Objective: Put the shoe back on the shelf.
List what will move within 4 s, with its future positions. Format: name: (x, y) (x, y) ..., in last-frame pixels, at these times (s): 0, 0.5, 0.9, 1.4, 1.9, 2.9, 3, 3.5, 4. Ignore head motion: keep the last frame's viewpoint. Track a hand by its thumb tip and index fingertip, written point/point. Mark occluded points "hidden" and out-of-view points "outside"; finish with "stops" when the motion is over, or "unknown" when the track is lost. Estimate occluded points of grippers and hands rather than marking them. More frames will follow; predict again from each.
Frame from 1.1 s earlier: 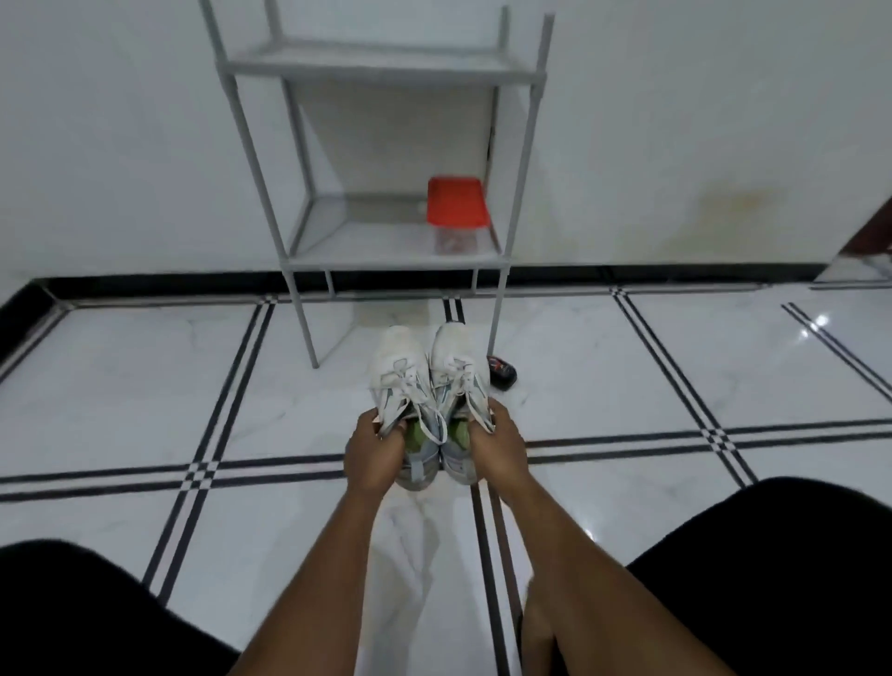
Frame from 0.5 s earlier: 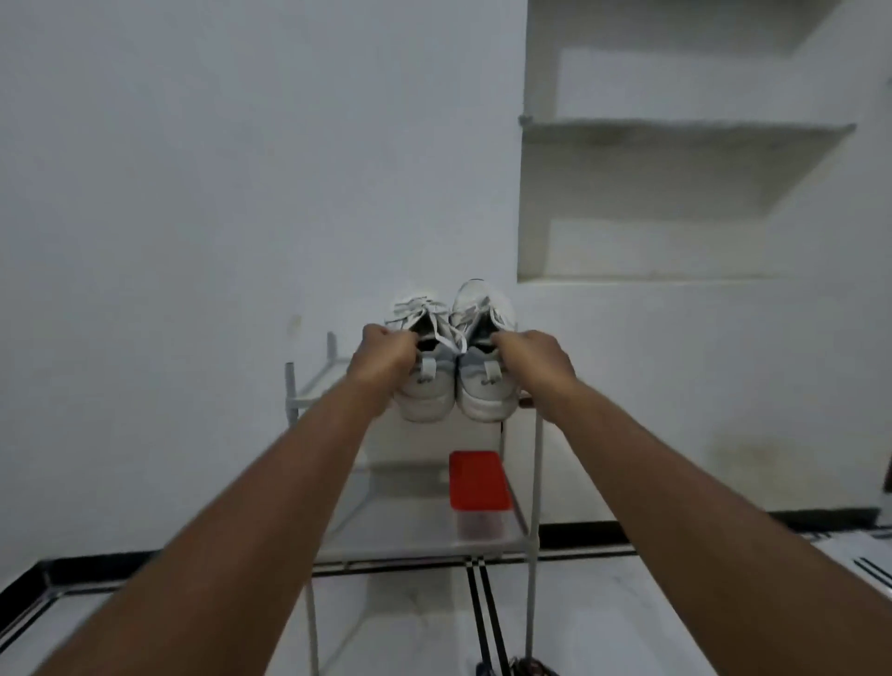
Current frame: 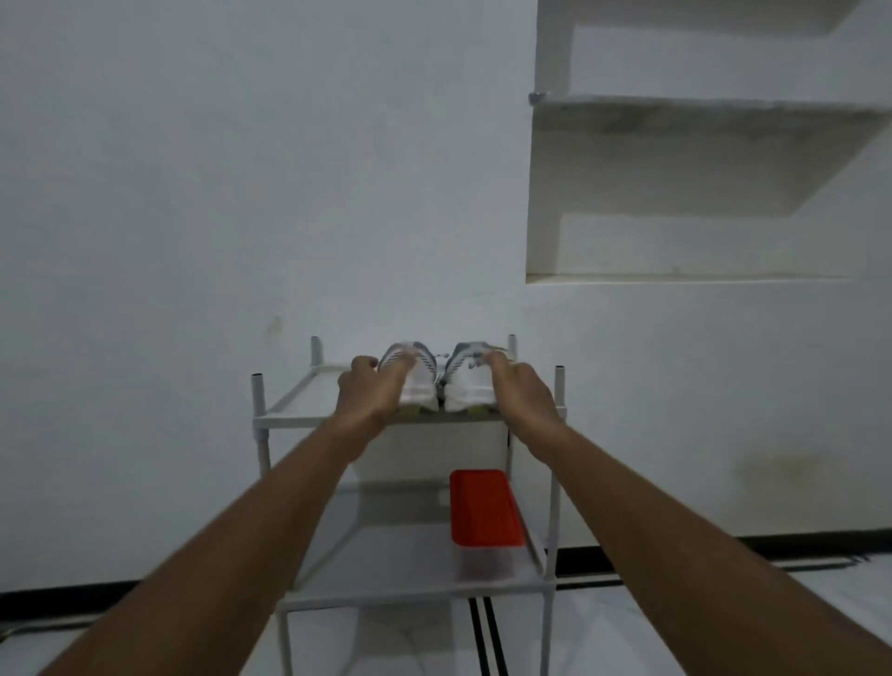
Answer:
blue spray bottle with white cap: hidden hidden outside outside outside (573, 200) (575, 160) (561, 175) (548, 227)
black shoe polish container with red label: outside outside outside outside outside (652, 131) (650, 101) (620, 158) (586, 220)
left hand: (405, 350)/(379, 369) (419, 389)/(392, 386) (438, 427)/(427, 420) outside outside (613, 168)/(577, 181) (613, 125)/(576, 138) (578, 154)/(561, 149) (557, 217)/(550, 211)
right hand: (487, 350)/(492, 378) (457, 381)/(476, 386) (467, 412)/(470, 412) outside outside (630, 165)/(647, 195) (627, 135)/(647, 157) (622, 166)/(630, 193) (577, 239)/(591, 248)

